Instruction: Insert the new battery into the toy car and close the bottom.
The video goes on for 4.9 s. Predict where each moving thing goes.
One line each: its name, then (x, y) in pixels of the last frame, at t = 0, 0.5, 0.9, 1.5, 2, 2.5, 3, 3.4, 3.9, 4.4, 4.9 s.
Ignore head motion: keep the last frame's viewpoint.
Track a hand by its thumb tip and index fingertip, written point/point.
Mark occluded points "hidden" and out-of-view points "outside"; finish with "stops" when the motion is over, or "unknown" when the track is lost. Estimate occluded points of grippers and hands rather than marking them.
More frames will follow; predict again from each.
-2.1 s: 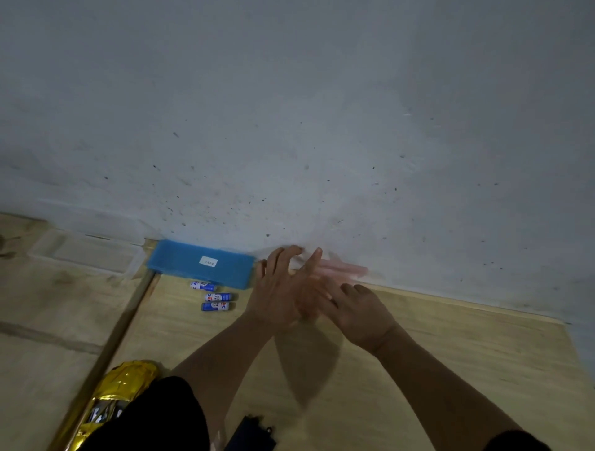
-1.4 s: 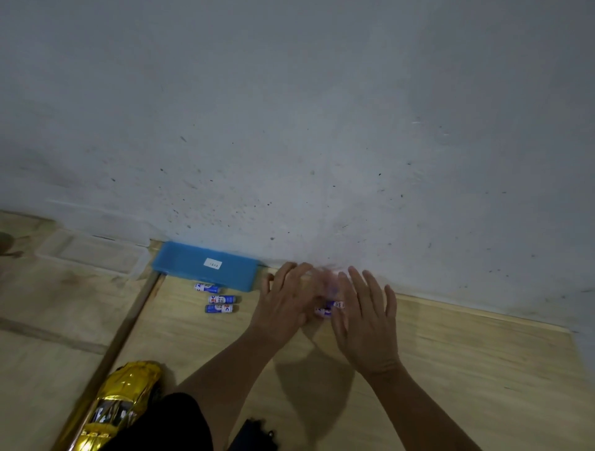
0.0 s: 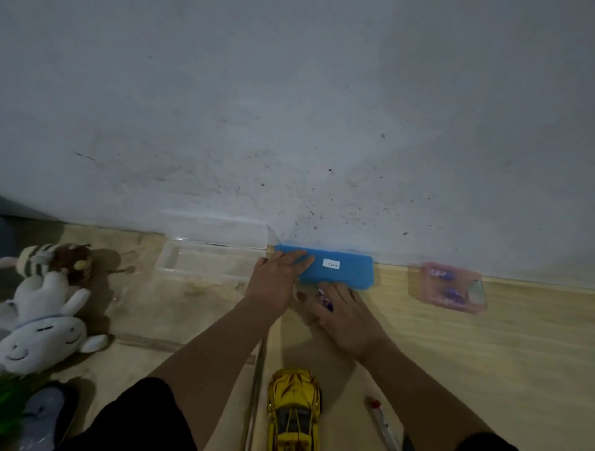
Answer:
three blue and white batteries: (324, 299) hidden hidden hidden outside outside (301, 437) (336, 412) (375, 328) (387, 255) (319, 310)
gold toy car: (294, 416) (294, 416) (294, 416) (298, 449) (283, 442) (240, 406) (249, 410) (280, 397) (310, 331) (327, 313) (296, 309)
left hand: (296, 269)/(312, 244) (294, 271)/(311, 244) (299, 273)/(313, 243) outside/(301, 376) outside/(262, 384) (228, 448)/(201, 337) (230, 434)/(203, 318) (237, 329)/(246, 275) (288, 328)/(280, 270) (326, 338)/(287, 267) (309, 344)/(276, 266)
right hand: (317, 315)/(306, 294) (317, 309)/(324, 301) (312, 315)/(326, 292) (338, 448)/(328, 392) outside/(306, 406) outside/(225, 390) outside/(218, 386) (279, 444)/(256, 365) (346, 384)/(310, 316) (346, 251)/(374, 268) (297, 282)/(303, 269)

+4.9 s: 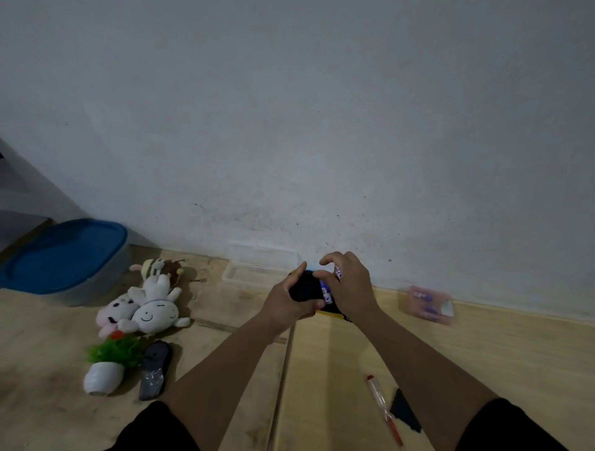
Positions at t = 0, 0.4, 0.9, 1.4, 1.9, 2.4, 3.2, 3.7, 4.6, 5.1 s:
three blue and white batteries: (329, 286) (308, 288) (306, 283) (300, 279) (302, 283) (299, 284) (294, 289) (298, 282) (296, 279) (298, 274)
gold toy car: (316, 292) (304, 291) (304, 295) (303, 285) (306, 285) (303, 286) (299, 289) (303, 287) (300, 283) (298, 275)
left hand: (323, 304)/(305, 265) (304, 306)/(287, 261) (296, 310)/(284, 261) (299, 305)/(284, 254) (304, 305)/(288, 255) (300, 305)/(282, 258) (293, 306)/(277, 256) (296, 307)/(282, 254) (293, 301)/(277, 253) (292, 295)/(275, 246)
right hand: (318, 267)/(321, 263) (303, 286)/(303, 268) (302, 283)/(300, 280) (305, 266)/(302, 263) (305, 267)/(301, 246) (308, 274)/(298, 256) (304, 286)/(293, 275) (289, 295)/(303, 260) (302, 273)/(293, 258) (306, 264)/(310, 255)

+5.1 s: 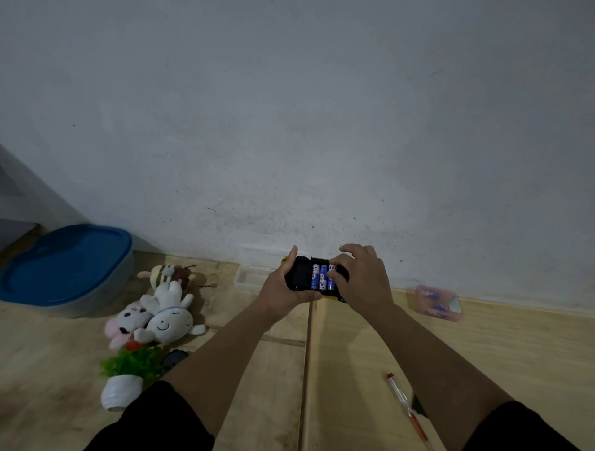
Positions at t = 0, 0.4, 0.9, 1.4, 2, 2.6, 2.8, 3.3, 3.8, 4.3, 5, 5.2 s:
three blue and white batteries: (324, 277) (322, 280) (327, 298) (335, 298) (383, 329) (394, 350) (388, 359) (387, 371) (406, 371) hidden hidden hidden
gold toy car: (319, 278) (319, 279) (329, 301) (335, 302) (383, 333) (394, 352) (388, 361) (387, 373) (408, 375) (414, 374) (417, 369) (414, 364)
black battery cover: (417, 406) (417, 406) (417, 406) (417, 406) (417, 406) (417, 406) (423, 402) (424, 402) (424, 356) (412, 364) (414, 362) (411, 357)
left hand: (319, 298)/(296, 250) (318, 299)/(294, 252) (316, 303)/(313, 250) (328, 294)/(333, 259) (389, 342)/(376, 289) (407, 376)/(374, 316) (402, 386)/(368, 325) (400, 400)/(367, 337) (422, 402)/(386, 334) (428, 403)/(396, 331) (423, 368)/(403, 322) (409, 343)/(397, 315)
right hand: (331, 267)/(334, 258) (325, 300)/(330, 259) (329, 301)/(323, 263) (335, 306)/(334, 272) (389, 333)/(381, 302) (426, 382)/(427, 333) (426, 409)/(423, 351) (435, 404)/(418, 356) (431, 345)/(423, 295) (419, 358)/(408, 303) (415, 348)/(404, 307) (413, 338)/(415, 294)

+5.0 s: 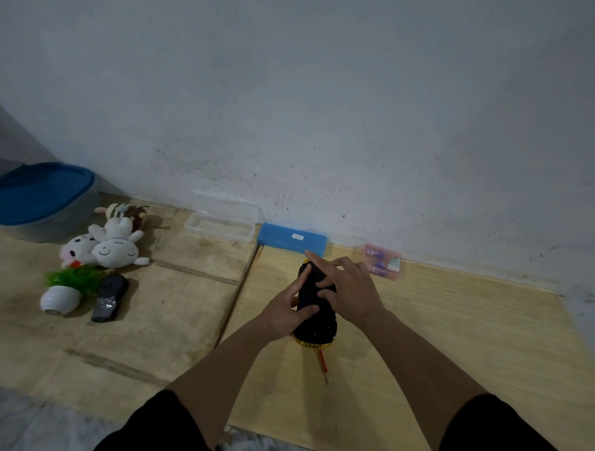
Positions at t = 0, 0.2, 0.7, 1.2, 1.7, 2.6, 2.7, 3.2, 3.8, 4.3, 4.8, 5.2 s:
gold toy car: (316, 304) (315, 299) (308, 285) (303, 286) (300, 289) (268, 312) (270, 309) (261, 300) (257, 292) stops
black battery cover: (316, 299) (316, 295) (308, 283) (304, 284) (301, 288) (270, 310) (272, 307) (266, 297) (262, 289) stops
red and clear screwdriver: (322, 361) (322, 361) (322, 361) (322, 361) (322, 361) (316, 296) (313, 271) (293, 256) (289, 250) (279, 248) stops
left hand: (321, 303)/(313, 262) (312, 280)/(310, 256) (307, 270)/(303, 243) (297, 267)/(304, 245) (303, 282)/(299, 245) (276, 312)/(264, 271) (280, 309)/(266, 269) (272, 299)/(263, 257) (266, 291)/(258, 251) (266, 290)/(258, 254) (266, 286)/(256, 251) (265, 289)/(253, 249)
right hand: (318, 286)/(308, 245) (317, 276)/(318, 233) (310, 262)/(336, 217) (306, 268)/(315, 230) (300, 266)/(320, 226) (313, 278)/(316, 248) (316, 251)/(321, 225) (294, 241)/(309, 216) (290, 235)/(300, 211) (278, 235)/(275, 215) (277, 228)/(271, 219) (266, 233)/(279, 233)

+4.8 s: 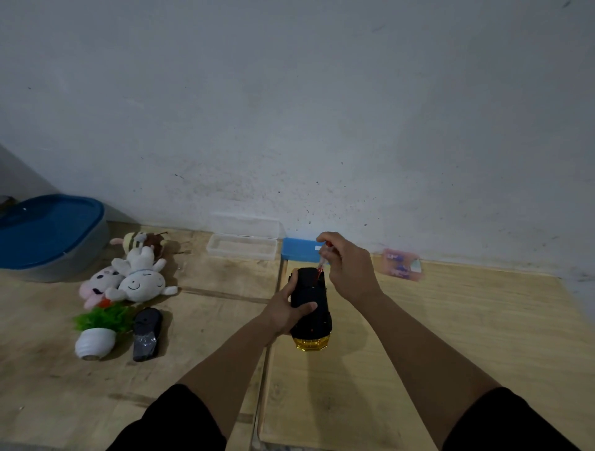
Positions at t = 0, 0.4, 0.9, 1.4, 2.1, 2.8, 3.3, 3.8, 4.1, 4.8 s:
gold toy car: (310, 309) (307, 310) (313, 310) (312, 305) (314, 306) (312, 305) (314, 304) (307, 304) (303, 297) (299, 302)
black battery cover: (311, 303) (308, 305) (313, 304) (313, 299) (315, 301) (313, 299) (314, 298) (308, 299) (303, 293) hidden
red and clear screwdriver: (322, 263) (325, 267) (324, 258) (333, 254) (324, 255) (326, 258) (320, 255) (326, 256) (330, 252) (338, 321)
left hand: (316, 304)/(295, 269) (318, 306)/(294, 267) (319, 307)/(299, 268) (320, 301)/(300, 262) (325, 301)/(308, 267) (325, 303)/(305, 264) (323, 299)/(308, 265) (320, 302)/(300, 261) (314, 295)/(292, 249) (307, 297)/(301, 272)
right hand: (328, 247)/(319, 239) (318, 252)/(329, 252) (326, 240)/(315, 228) (343, 235)/(332, 222) (322, 236)/(310, 223) (317, 244)/(324, 241) (311, 241)/(320, 238) (314, 244)/(320, 235) (316, 242)/(311, 227) (310, 282)/(315, 262)

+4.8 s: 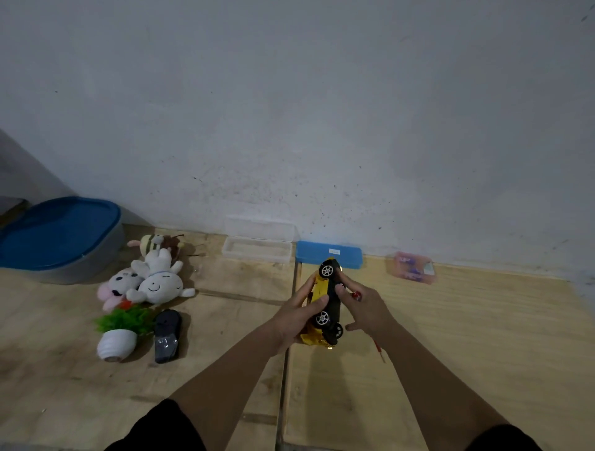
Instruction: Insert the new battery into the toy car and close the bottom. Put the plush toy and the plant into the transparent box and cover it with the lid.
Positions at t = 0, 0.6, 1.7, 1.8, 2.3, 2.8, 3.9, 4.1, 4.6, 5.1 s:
gold toy car: (323, 303) (333, 342) hidden hidden hidden (323, 311) hidden hidden hidden hidden
red and clear screwdriver: (368, 321) (359, 328) (267, 244) (262, 243) hidden hidden hidden hidden hidden hidden
clear hinged plastic case: (259, 243) (259, 243) (259, 243) (261, 237) (260, 240) (256, 245) (241, 242) stops
blue container lid: (58, 232) (58, 232) (58, 232) (58, 232) (58, 232) (58, 232) (58, 232) (58, 232) (48, 230) (32, 220)
left hand: (333, 297)/(324, 273) (348, 360)/(311, 316) (237, 247)/(229, 206) (237, 246)/(231, 207) (237, 255)/(238, 217) (235, 254)/(244, 228) (32, 269)/(31, 227) (35, 265)/(37, 227) (29, 263)/(31, 222) (11, 274)/(17, 221)
right hand: (335, 283)/(337, 264) (340, 335)/(335, 309) (230, 245)/(240, 227) (229, 243)/(239, 229) (241, 239)/(246, 227) (256, 250)/(266, 253) (38, 284)/(61, 265) (40, 272)/(66, 259) (45, 266)/(51, 261) (39, 254)/(21, 247)

